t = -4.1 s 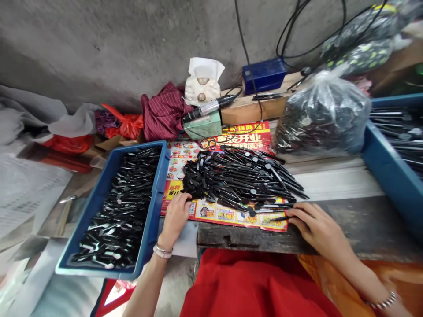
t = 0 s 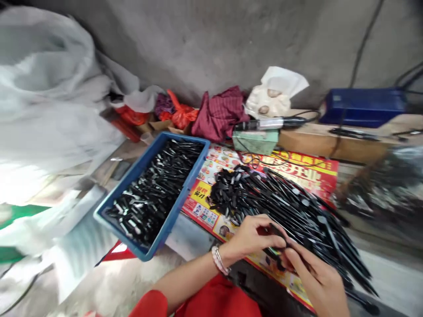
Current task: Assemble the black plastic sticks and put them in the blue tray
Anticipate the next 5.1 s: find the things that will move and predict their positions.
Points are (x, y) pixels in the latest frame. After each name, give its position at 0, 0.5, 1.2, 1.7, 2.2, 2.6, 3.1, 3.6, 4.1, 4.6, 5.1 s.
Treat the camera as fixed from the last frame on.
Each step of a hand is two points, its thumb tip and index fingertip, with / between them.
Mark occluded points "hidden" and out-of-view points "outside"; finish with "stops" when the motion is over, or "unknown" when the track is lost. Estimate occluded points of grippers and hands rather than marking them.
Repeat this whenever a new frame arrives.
black plastic stick: (281, 238) (187, 140) hidden hidden hidden hidden hidden hidden hidden hidden hidden
black plastic stick: hidden hidden hidden (368, 257) (366, 303) (325, 288) (314, 277) (298, 276) (291, 267) (286, 266) (285, 265)
small black plastic clip: hidden hidden hidden hidden hidden (232, 211) (283, 252) (279, 254) (281, 259) stops
left hand: (289, 241)/(289, 237) (190, 141)/(190, 141) (232, 204)/(233, 200) (218, 204)/(223, 204) (226, 210)/(231, 210) (231, 213)/(235, 210) (284, 255)/(292, 261) (281, 261)/(284, 257) (282, 258)/(281, 262) (275, 263)/(282, 263) (275, 263)/(282, 264)

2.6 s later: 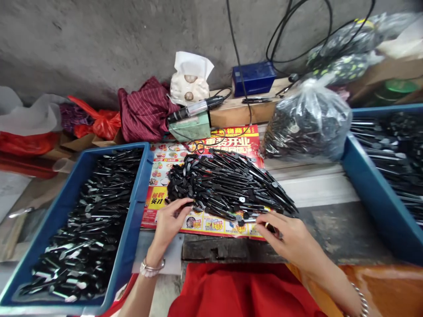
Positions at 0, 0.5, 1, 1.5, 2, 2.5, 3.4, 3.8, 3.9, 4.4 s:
black plastic stick: (268, 226) (259, 223) (252, 229) (246, 225) (244, 226) (242, 226) (246, 221) (254, 224) (256, 226) (250, 232)
small black plastic clip: (190, 204) (235, 217) (235, 220) (238, 223) (238, 225) (237, 226) (240, 220) (247, 222) (249, 224) (243, 229)
left hand: (190, 207)/(193, 202) (237, 219)/(243, 220) (237, 225)/(239, 220) (237, 222)/(239, 225) (235, 229)/(241, 225) (234, 229)/(240, 226) (236, 221)/(241, 219) (243, 223)/(248, 219) (243, 225)/(248, 222) (239, 229)/(243, 227)
right hand: (260, 225)/(255, 226) (256, 226)/(253, 220) (249, 230)/(244, 231) (245, 228)/(238, 230) (244, 226)/(248, 241) (242, 227)/(238, 234) (249, 222)/(247, 236) (257, 225)/(250, 234) (258, 228)/(249, 234) (250, 232)/(240, 232)

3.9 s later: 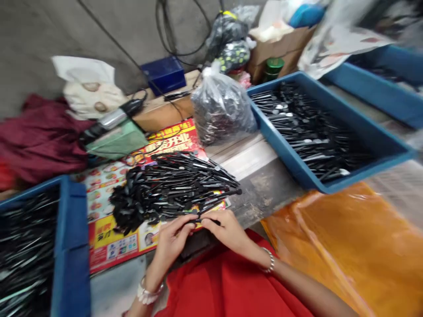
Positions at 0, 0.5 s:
right hand: (203, 220)/(198, 229) (198, 228)/(193, 231)

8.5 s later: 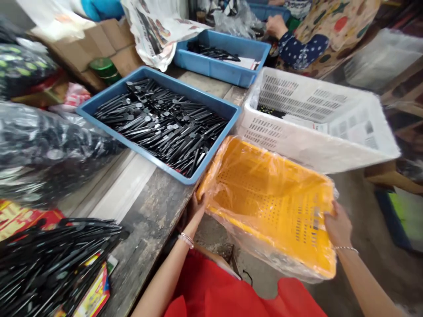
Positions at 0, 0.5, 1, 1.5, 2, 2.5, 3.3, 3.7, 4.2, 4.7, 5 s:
orange plastic crate with clear liner: (270, 204) (235, 230) (154, 289) stops
black plastic stick: hidden hidden (111, 241) (116, 256) outside (112, 306) outside (93, 300) outside outside outside
left hand: (206, 196)/(201, 186) outside/(180, 306) outside outside outside outside outside outside outside outside outside

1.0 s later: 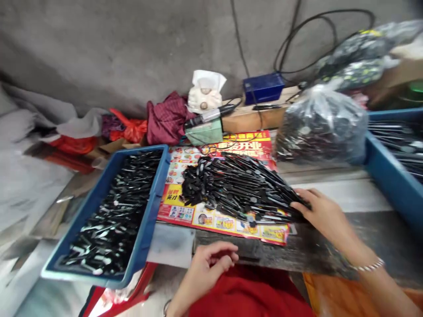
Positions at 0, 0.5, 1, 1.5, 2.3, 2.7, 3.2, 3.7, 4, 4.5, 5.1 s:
black plastic stick: (301, 202) (317, 220) (285, 237) (310, 246) (285, 231) (280, 220) (269, 225) (264, 218) (254, 211) (247, 208) (247, 211)
small black plastic clip: hidden hidden hidden hidden (252, 220) (254, 216) (261, 228) (252, 218) (237, 199) (235, 205) (240, 209)
left hand: (232, 257)/(237, 250) (188, 194)/(193, 187) (207, 209)/(213, 205) (212, 213)/(220, 211) (245, 227)/(253, 227) (250, 221)/(259, 222) (261, 233)/(259, 232) (251, 222)/(254, 221) (233, 202)/(238, 199) (234, 208)/(240, 205) (235, 209)/(244, 208)
right hand: (294, 200)/(292, 192) (313, 222)/(311, 215) (287, 240)/(285, 238) (303, 244)/(295, 238) (287, 233)/(280, 228) (276, 216)/(274, 215) (269, 229)/(259, 228) (255, 219)/(251, 220) (249, 214)/(244, 216) (242, 210)/(245, 222) (244, 213)/(247, 226)

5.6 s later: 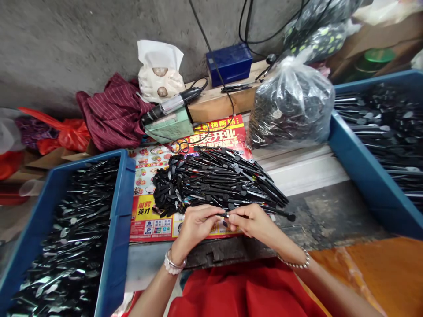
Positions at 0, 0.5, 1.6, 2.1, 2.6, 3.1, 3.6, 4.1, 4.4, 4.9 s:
black plastic stick: (229, 214) (228, 214) (212, 233) (75, 167) hidden hidden hidden hidden hidden hidden
black plastic stick: hidden hidden hidden hidden (287, 201) (293, 205) (282, 203) (296, 208) (295, 223) (280, 226)
small black plastic clip: (223, 214) (223, 213) (205, 228) hidden hidden hidden hidden hidden hidden hidden
small black plastic clip: hidden hidden hidden hidden hidden hidden hidden (163, 210) (170, 214) (189, 222)
left hand: (218, 215)/(226, 213) (218, 215)/(227, 213) (217, 235)/(219, 227) (81, 166)/(88, 165) (133, 195)/(134, 185) (157, 225)/(162, 218) (163, 216)/(167, 209) (162, 215)/(164, 203) (168, 217)/(172, 213) (189, 226)/(192, 221)

